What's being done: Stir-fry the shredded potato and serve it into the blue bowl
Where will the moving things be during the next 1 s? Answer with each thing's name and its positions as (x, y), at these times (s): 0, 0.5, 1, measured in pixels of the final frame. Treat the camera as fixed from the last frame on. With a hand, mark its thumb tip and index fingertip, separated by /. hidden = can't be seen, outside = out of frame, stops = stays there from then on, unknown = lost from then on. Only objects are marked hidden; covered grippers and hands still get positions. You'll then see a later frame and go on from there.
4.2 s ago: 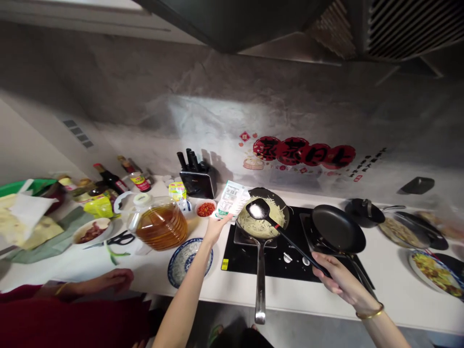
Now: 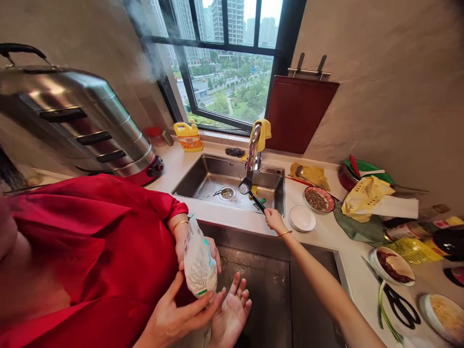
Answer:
black spatula: (254, 197) (255, 199) (328, 298)
left hand: (188, 280)/(204, 270) (246, 297)/(250, 286) (276, 333)/(283, 328)
right hand: (265, 209)/(263, 214) (265, 219)/(266, 215) outside

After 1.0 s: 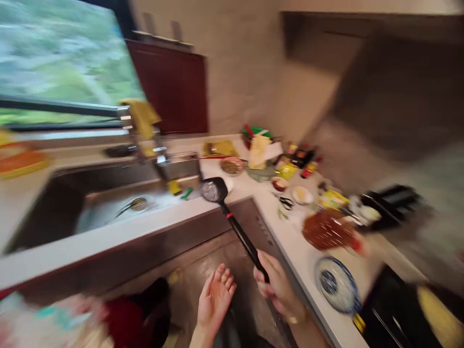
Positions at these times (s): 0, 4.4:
black spatula: (234, 224) outside
left hand: (219, 274)/(222, 267) outside
right hand: (256, 251)/(249, 260) outside

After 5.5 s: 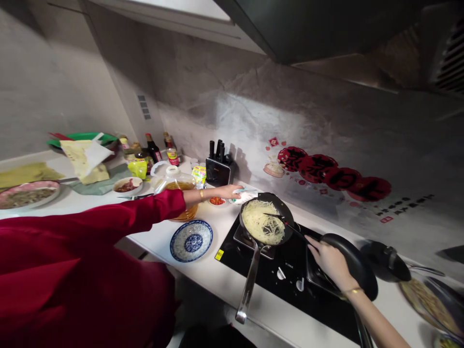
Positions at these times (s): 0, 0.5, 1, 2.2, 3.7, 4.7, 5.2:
black spatula: (289, 225) (281, 235) (281, 222) (298, 236) (278, 229) (276, 233) (297, 232)
left hand: (243, 198)/(242, 192) (172, 156)/(180, 162) (223, 286)/(226, 295) (250, 279)/(257, 295) stops
right hand: (309, 244)/(304, 235) (308, 249)/(296, 239) (297, 236)/(291, 227) (323, 245)/(316, 239) (305, 242)/(296, 235) (301, 245)/(290, 237) (323, 240)/(315, 235)

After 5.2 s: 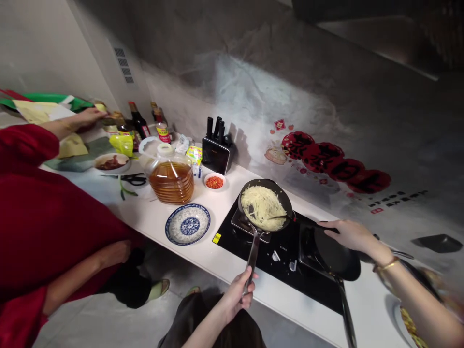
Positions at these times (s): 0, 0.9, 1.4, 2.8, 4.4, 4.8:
black spatula: (297, 220) (279, 219) (301, 210) (283, 213) (284, 223) (279, 219)
right hand: (324, 230)/(315, 224) (300, 232)/(291, 224) (319, 217)/(314, 218) (300, 233)/(295, 223) (298, 228)/(302, 234) (293, 224)/(297, 228)

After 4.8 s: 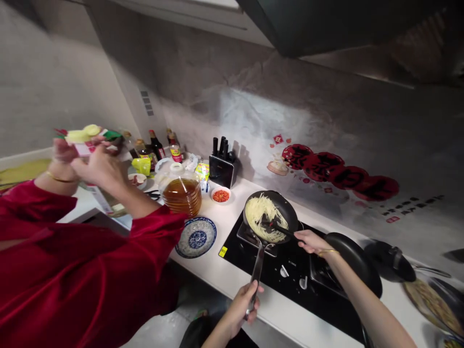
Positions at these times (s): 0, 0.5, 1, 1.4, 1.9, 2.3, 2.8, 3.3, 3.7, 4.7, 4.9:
black spatula: (283, 230) (279, 220) (293, 240) (284, 223) (305, 231) (290, 223) (279, 213) (275, 219) (302, 238) (304, 227) (286, 224)
left hand: (256, 278)/(262, 290) (255, 278)/(261, 291) (256, 278)/(262, 292) (266, 299)/(266, 291) (307, 280)/(304, 272) (274, 300)/(265, 280) (259, 280)/(259, 294) (259, 279)/(260, 294) (259, 279)/(260, 293) (249, 286)/(261, 300) (247, 285)/(260, 298)
right hand: (298, 235)/(302, 240) (294, 228)/(294, 234) (316, 257)/(307, 248) (300, 238)/(295, 229) (325, 248)/(320, 238) (313, 232)/(309, 231) (293, 227)/(290, 218) (289, 232)/(286, 224) (322, 249)/(316, 242) (319, 226)/(328, 232) (303, 226)/(305, 233)

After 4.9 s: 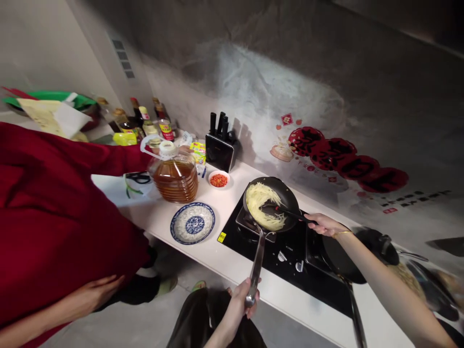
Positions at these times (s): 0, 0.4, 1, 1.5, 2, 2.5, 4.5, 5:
black spatula: (289, 213) (274, 207) (309, 213) (285, 212) (283, 212) (292, 203) (301, 224) (306, 217)
left hand: (249, 274)/(261, 285) (250, 275)/(260, 282) (258, 265)/(263, 274) (260, 265)/(263, 273) (243, 218)/(246, 213) (281, 199)/(275, 202) unknown
right hand: (306, 216)/(308, 222) (293, 208)/(303, 214) (324, 208)/(331, 214) (299, 219)/(301, 224) (303, 217)/(310, 224) (306, 222)/(303, 213) (317, 240)/(310, 231) (318, 232)/(310, 227)

